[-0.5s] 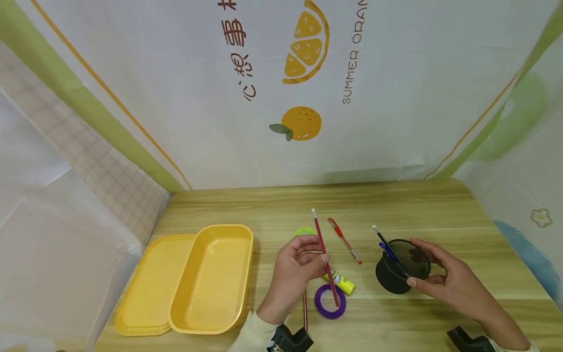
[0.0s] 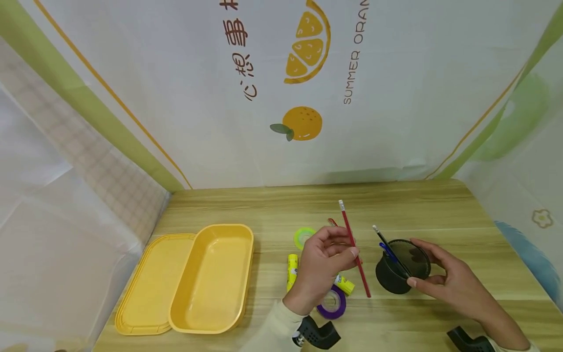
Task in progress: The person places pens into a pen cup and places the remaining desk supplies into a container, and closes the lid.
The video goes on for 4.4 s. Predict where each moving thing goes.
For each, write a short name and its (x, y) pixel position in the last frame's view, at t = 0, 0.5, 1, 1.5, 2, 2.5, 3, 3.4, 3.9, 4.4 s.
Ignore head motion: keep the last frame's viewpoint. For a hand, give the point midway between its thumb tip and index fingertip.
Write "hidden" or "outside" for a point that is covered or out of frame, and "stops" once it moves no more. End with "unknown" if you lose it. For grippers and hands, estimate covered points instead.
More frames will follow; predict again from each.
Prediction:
red pencil with white eraser: (355, 248) (373, 242) (385, 245) (391, 254) stops
left hand: (351, 244) (369, 239) (382, 242) (385, 249) (386, 251) (385, 253) (382, 252) (371, 247) (343, 248) (320, 256)

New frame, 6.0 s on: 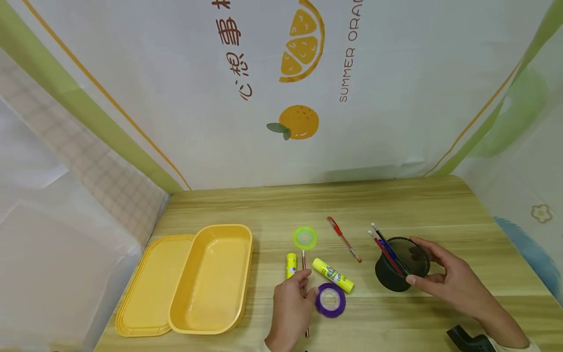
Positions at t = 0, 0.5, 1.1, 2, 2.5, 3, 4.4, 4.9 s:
red striped pencil with white eraser: (305, 291) (309, 291) (312, 285) (311, 298) (310, 302) (312, 303) (314, 289) (315, 273)
left hand: (311, 283) (315, 284) (312, 283) (309, 291) (313, 299) (313, 300) (316, 284) (319, 262)

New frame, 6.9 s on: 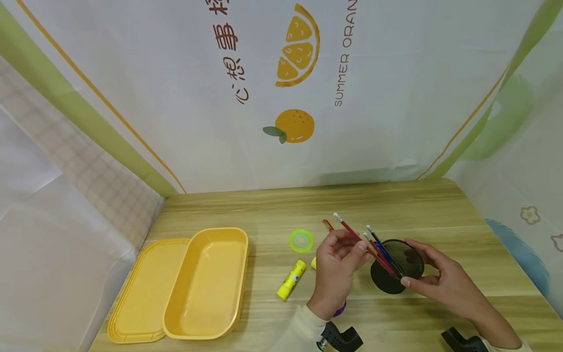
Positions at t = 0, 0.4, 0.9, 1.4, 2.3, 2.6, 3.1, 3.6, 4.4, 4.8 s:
red striped pencil with white eraser: (365, 244) (372, 250) (377, 255) (381, 258) stops
red capped pen: (329, 227) (329, 227) (329, 227) (329, 227) (329, 227) (329, 227) (329, 227) (329, 227) (342, 244) (336, 248)
yellow glue stick: (314, 263) (314, 263) (314, 263) (314, 263) (314, 263) (314, 263) (314, 263) (314, 263) (337, 265) (336, 269)
left hand: (360, 241) (369, 248) (373, 253) (375, 254) (347, 243) (337, 236) (332, 232) (333, 231) (333, 234) (330, 237)

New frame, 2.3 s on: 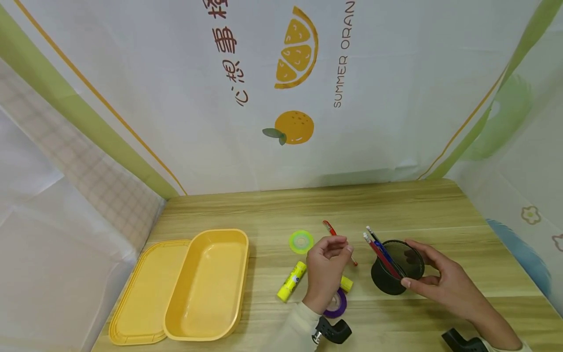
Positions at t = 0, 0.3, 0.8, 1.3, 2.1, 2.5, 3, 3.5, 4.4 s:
red capped pen: (339, 242) (339, 242) (339, 242) (339, 242) (339, 245) (331, 249) (333, 244) (330, 240) (326, 238)
yellow glue stick: (346, 284) (346, 284) (346, 284) (346, 284) (335, 265) (333, 272) (325, 277) stops
left hand: (347, 244) (337, 237) (332, 233) (333, 232) (333, 235) (330, 238) (332, 231) (334, 227) (332, 216)

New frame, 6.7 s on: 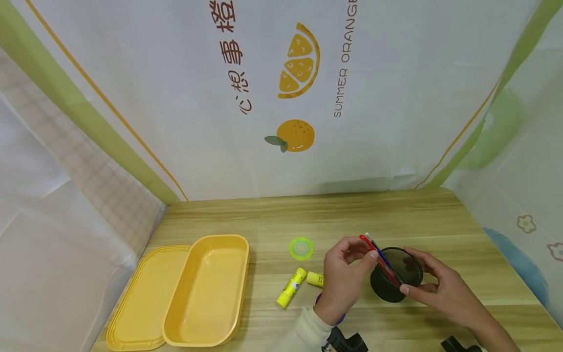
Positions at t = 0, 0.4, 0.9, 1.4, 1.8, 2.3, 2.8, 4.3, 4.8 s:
left hand: (373, 249) (375, 256) (374, 257) (372, 257) (358, 255) (318, 247) (286, 247) (185, 276) (169, 284)
right hand: (400, 265) (400, 265) (400, 265) (399, 264) (399, 265) (399, 262) (406, 253) (335, 288) (331, 295)

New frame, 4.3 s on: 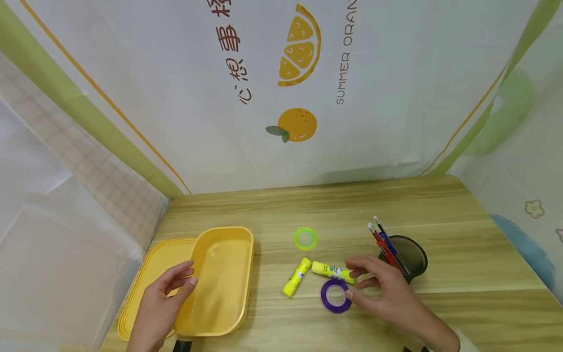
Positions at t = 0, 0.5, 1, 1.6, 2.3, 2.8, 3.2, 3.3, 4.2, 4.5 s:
purple tape roll: (336, 295) (336, 295) (337, 289) (336, 288) (334, 287) (331, 290) (324, 287) (320, 285) (263, 260) (245, 256)
left hand: (191, 269) (175, 278) (178, 285) (176, 289) stops
right hand: (340, 278) (336, 285) (337, 294) (329, 299) (326, 297) (325, 299) (321, 295) (318, 292) (262, 267) (244, 261)

